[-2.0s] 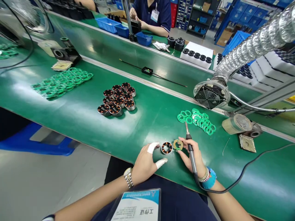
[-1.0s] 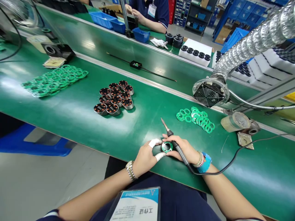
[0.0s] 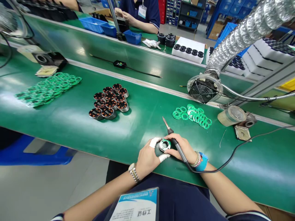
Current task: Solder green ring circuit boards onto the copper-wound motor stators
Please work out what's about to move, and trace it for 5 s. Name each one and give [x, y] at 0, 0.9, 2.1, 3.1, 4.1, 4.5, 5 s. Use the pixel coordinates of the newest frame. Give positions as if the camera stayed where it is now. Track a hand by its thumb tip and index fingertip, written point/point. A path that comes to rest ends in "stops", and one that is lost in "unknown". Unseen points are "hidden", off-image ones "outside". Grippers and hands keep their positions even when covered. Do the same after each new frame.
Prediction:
soldering iron: [178, 147] [178, 146] [190, 153] [194, 154] [177, 150] stops
left hand: [166, 154]/[161, 139] [159, 143]/[160, 144] [163, 143]/[160, 145] [163, 143]/[160, 143] [158, 143]/[157, 142] [164, 147]/[162, 148] [162, 149]/[160, 150]
right hand: [165, 152]/[166, 139] [166, 153]/[166, 139] [178, 149]/[175, 143] [180, 151]/[177, 149] [166, 150]/[164, 141] stops

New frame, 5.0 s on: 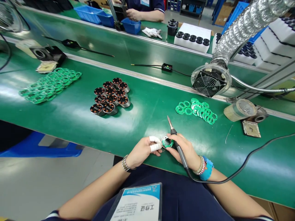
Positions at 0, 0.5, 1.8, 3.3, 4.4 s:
soldering iron: [179, 148] [198, 158] [181, 144] [187, 155] [202, 161]
right hand: [169, 148]/[167, 138] [182, 154]/[177, 148] [171, 147]/[167, 138] [176, 148]/[171, 146] [187, 157]/[181, 153]

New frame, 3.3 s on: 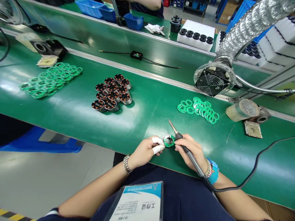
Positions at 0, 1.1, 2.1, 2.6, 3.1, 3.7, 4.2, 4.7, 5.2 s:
soldering iron: [189, 153] [204, 160] [182, 143] [183, 143] [182, 145] [181, 147] [180, 147] [180, 142] [182, 142]
left hand: [166, 147]/[163, 149] [166, 148]/[163, 149] [165, 148]/[163, 147] [158, 149]/[163, 147] [158, 147]/[161, 144] [159, 144]/[160, 144] [160, 148]/[163, 146] [154, 140]/[159, 139] [160, 137]/[158, 145]
right hand: [178, 147]/[173, 144] [190, 156]/[184, 152] [170, 146]/[169, 135] [170, 146]/[169, 135] [170, 146]/[168, 136] [169, 146]/[168, 137] [169, 146]/[167, 137] [168, 145]/[166, 135] [168, 145]/[167, 134]

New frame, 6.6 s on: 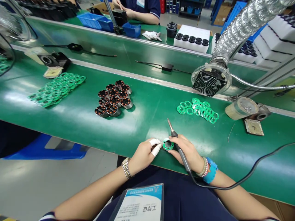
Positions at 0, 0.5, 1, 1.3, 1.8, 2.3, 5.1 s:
soldering iron: [181, 151] [180, 150] [180, 150] [180, 150] [180, 150] [179, 150] [211, 128]
copper-wound motor stator: [167, 145] [166, 145] [166, 145] [166, 145] [166, 145] [166, 145] [118, 58]
green ring circuit board: [168, 144] [167, 144] [166, 144] [167, 144] [166, 144] [166, 143] [117, 55]
left hand: [161, 145]/[161, 148] [158, 146]/[161, 145] [159, 144]/[160, 144] [161, 144]/[159, 146] [160, 144]/[161, 143] [159, 151]/[164, 147] unknown
right hand: [170, 151]/[168, 142] [169, 150]/[167, 143] [169, 150]/[167, 143] [169, 150]/[167, 143] [169, 149]/[167, 143] [169, 149]/[167, 144] [204, 121]/[213, 115]

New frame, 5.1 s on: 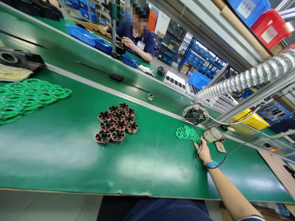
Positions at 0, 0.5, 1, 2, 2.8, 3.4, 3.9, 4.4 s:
soldering iron: [200, 149] [199, 148] [197, 149] [191, 163] [193, 165] [192, 164] [193, 167] [208, 168]
copper-wound motor stator: [132, 128] [132, 128] [132, 128] [173, 164] [171, 165] [171, 169] [177, 171] [174, 165]
green ring circuit board: hidden hidden [193, 144] [183, 161] [182, 163] [181, 162] [182, 164] [183, 161]
right hand: [194, 144]/[199, 139] [193, 145]/[196, 140] [192, 147]/[193, 140] [184, 167]/[183, 158] [185, 168]/[185, 158] [183, 162]/[184, 154] [186, 166]/[185, 160] [198, 167]/[197, 161]

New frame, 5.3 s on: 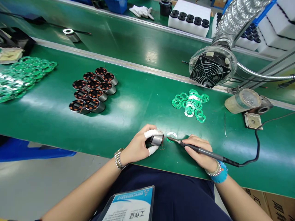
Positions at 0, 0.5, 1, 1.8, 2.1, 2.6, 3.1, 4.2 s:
soldering iron: [201, 150] [202, 152] [202, 151] [198, 141] [198, 140] [194, 141] [188, 140] [183, 145]
copper-wound motor stator: [157, 140] [157, 140] [157, 140] [163, 140] [163, 141] [162, 141] [161, 141] [161, 144]
green ring circuit board: [171, 137] [171, 137] [171, 137] [180, 135] [180, 134] [176, 138] [174, 134] [163, 142]
left hand: [156, 144]/[162, 135] [156, 144]/[162, 135] [155, 144]/[162, 135] [161, 149]/[165, 144] [152, 150]/[159, 143] [162, 161]/[163, 131] [164, 149]/[162, 135] [162, 150]/[164, 145]
right hand: [186, 147]/[182, 144] [187, 148]/[183, 145] [189, 145]/[186, 139] [183, 134]/[185, 127] [183, 134]/[188, 124] [177, 148]/[181, 130] [171, 139]/[175, 126] [170, 144]/[170, 134]

